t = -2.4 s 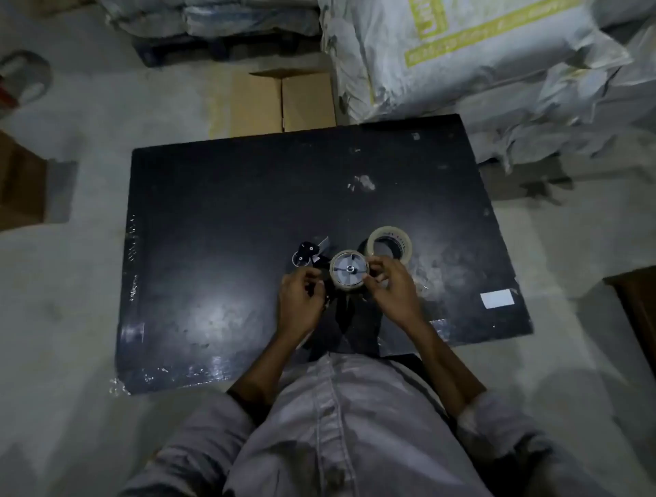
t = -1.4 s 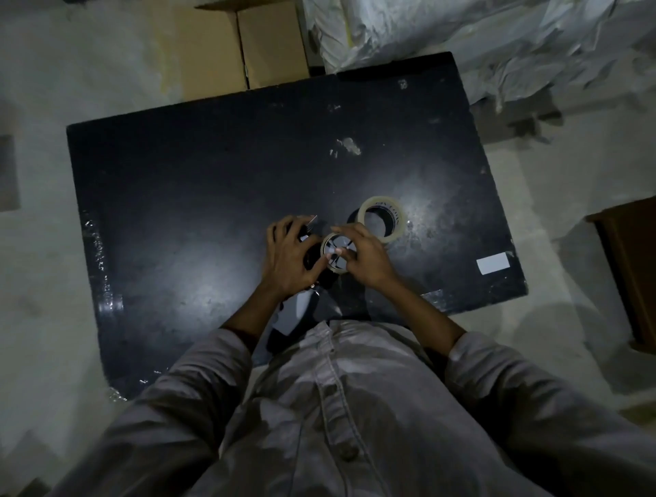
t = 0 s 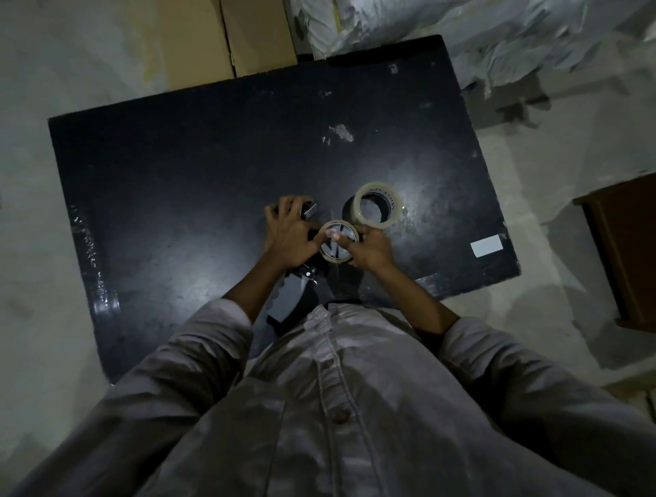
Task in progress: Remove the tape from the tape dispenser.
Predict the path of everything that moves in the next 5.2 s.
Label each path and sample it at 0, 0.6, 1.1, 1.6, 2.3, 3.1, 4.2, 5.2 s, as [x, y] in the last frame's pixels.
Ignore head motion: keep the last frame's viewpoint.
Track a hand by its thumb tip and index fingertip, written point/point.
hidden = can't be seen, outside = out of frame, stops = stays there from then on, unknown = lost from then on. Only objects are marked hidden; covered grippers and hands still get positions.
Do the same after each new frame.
tape dispenser with grey handle: [308, 266] [307, 264] [306, 270] [306, 268] [316, 266] [311, 274] [308, 282] [304, 286]
thin, nearly empty tape roll: [338, 241] [339, 245] [339, 251] [339, 251] [339, 250] [337, 256] [334, 263] [331, 259]
left hand: [330, 223]/[320, 227] [328, 215]/[319, 222] [339, 226]/[321, 228] [330, 240]/[320, 234] [316, 251]/[315, 247] [335, 255]/[328, 252] [333, 259]/[328, 259] [329, 269]/[297, 206]
right hand: [331, 228]/[340, 233] [343, 230]/[342, 231] [343, 236]/[342, 229] [338, 234]/[352, 244] [342, 241]/[345, 244] [342, 251]/[346, 251] [333, 262]/[341, 246] [327, 294]/[314, 236]

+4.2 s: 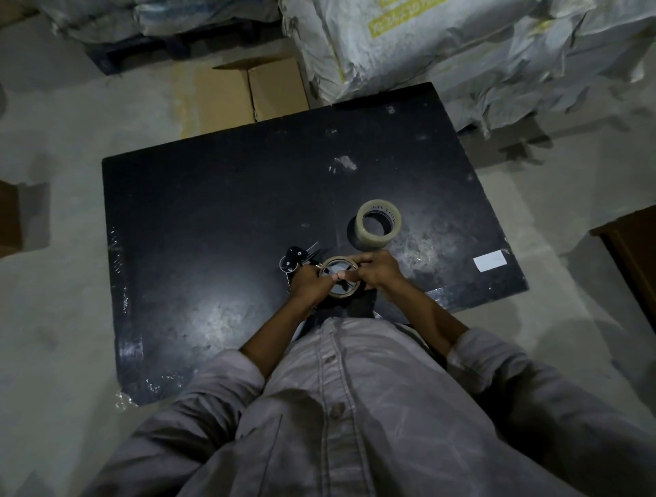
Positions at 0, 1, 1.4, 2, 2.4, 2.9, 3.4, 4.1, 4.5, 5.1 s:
tape dispenser with grey handle: [315, 295] [310, 297] [314, 299] [312, 294] [312, 288] [303, 276] [311, 267] stops
thin, nearly empty tape roll: [339, 277] [336, 273] [336, 276] [333, 273] [335, 267] [325, 251] [326, 237] [321, 238] [325, 238] [329, 239]
left hand: [338, 272]/[334, 275] [333, 278]/[305, 224] [307, 235]/[287, 225] [306, 232]/[279, 224] [306, 228]/[295, 249] [279, 229]/[263, 223] [314, 243]/[298, 205] [322, 255]/[310, 211] [324, 254]/[313, 211] [317, 224]/[304, 217]
right hand: [338, 275]/[346, 262] [333, 306]/[321, 253] [326, 303]/[327, 255] [328, 297]/[325, 251] [313, 284]/[345, 244] [308, 269]/[330, 237] [309, 256]/[329, 225] [307, 260]/[330, 216] [309, 262]/[329, 224] [328, 233]/[338, 239]

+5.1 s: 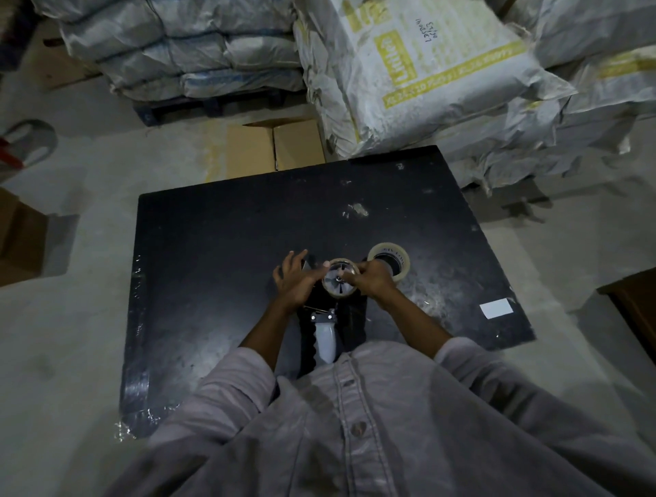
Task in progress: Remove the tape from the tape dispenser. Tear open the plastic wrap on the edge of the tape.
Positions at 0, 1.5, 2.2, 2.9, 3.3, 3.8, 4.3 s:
thin, nearly empty tape roll: [340, 278] [343, 278] [374, 327] stops
full roll of clear tape: [388, 262] [388, 262] [388, 262] [389, 263] [382, 263] [356, 252] [330, 256]
left hand: [330, 263]/[318, 257] [331, 265]/[326, 262] [357, 325]/[350, 321] [361, 311]/[359, 305] [366, 284]/[354, 274] [348, 257]/[345, 254] [322, 262]/[320, 259]
right hand: [340, 272]/[349, 280] [352, 273]/[360, 263] [384, 315]/[386, 311] [390, 289]/[385, 266] [376, 253]/[377, 257] [358, 241]/[351, 241] [333, 244]/[340, 245]

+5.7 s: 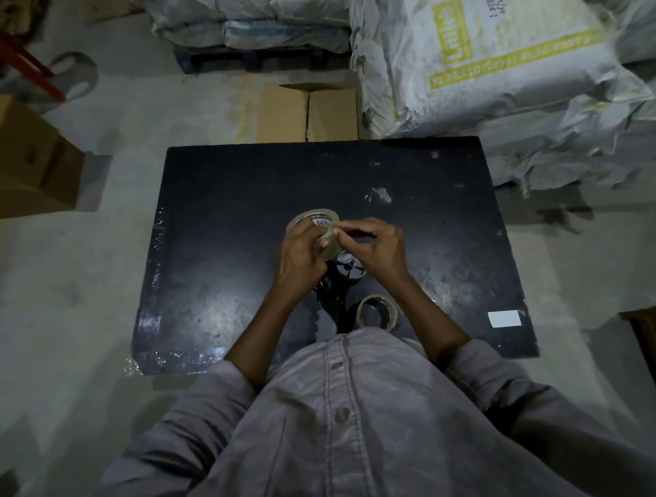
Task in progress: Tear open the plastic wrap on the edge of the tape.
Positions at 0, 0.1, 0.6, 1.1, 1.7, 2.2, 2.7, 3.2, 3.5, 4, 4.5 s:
full roll of clear tape: [315, 234] [312, 230] [312, 221] [312, 223] [307, 214] [306, 215] [300, 216] [296, 211] [295, 212] [289, 214] [287, 221]
left hand: [325, 239]/[330, 230] [322, 237]/[326, 229] [318, 240]/[326, 223] [317, 244]/[327, 227] [317, 236]/[323, 228] [316, 232]/[322, 226] [315, 224]/[319, 226] [309, 222]/[311, 223] [305, 223]/[309, 225] [300, 232]/[305, 227] [299, 232]/[302, 225]
right hand: [339, 228]/[341, 219] [338, 227]/[339, 219] [343, 225]/[344, 219] [347, 222]/[347, 217] [341, 220]/[342, 211] [341, 219]/[341, 212] [334, 219]/[335, 213] [330, 216]/[332, 208] [330, 216]/[332, 208] [326, 218]/[327, 210] [320, 226]/[319, 213]

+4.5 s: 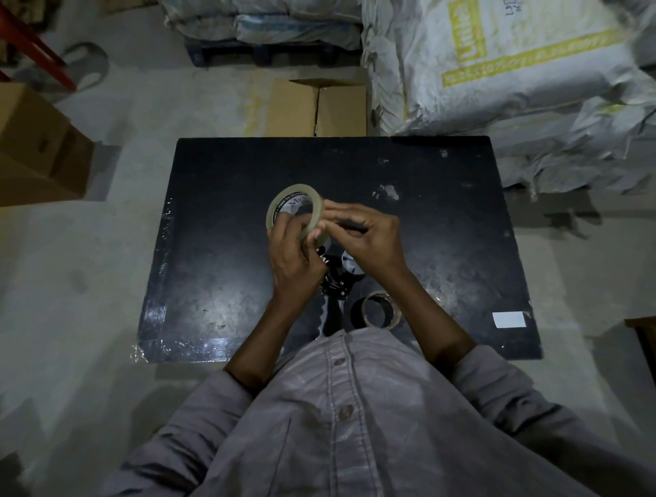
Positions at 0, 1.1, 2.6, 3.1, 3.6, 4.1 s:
right hand: [329, 219]/[328, 207] [331, 209]/[336, 208] [328, 219]/[335, 190] [327, 213]/[331, 202] [330, 213]/[331, 204] [336, 207]/[336, 203]

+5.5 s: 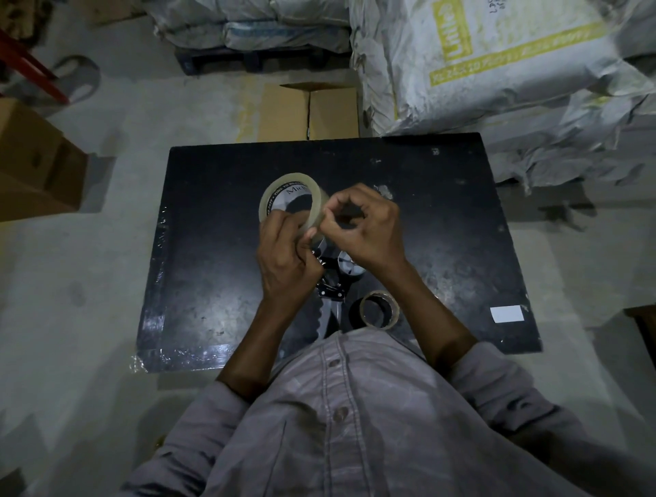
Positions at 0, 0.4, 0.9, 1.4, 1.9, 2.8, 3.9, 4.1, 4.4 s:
full roll of clear tape: [293, 207] [298, 210] [309, 211] [316, 235] [306, 249] [299, 231] [272, 222] [270, 225] [268, 229]
left hand: [301, 225]/[305, 214] [294, 229]/[296, 218] [300, 223]/[301, 215] [290, 216]/[300, 218] [286, 226]/[296, 229] [267, 211]/[272, 221] [239, 219]/[247, 225] [236, 223]/[242, 225] [242, 232]/[242, 233]
right hand: [327, 207]/[333, 207] [339, 202]/[339, 201] [341, 192]/[341, 194] [340, 194]/[345, 195] [337, 216]/[329, 192] [338, 206]/[345, 197] [337, 214]/[320, 219] [334, 220]/[315, 225] [326, 222]/[314, 237]

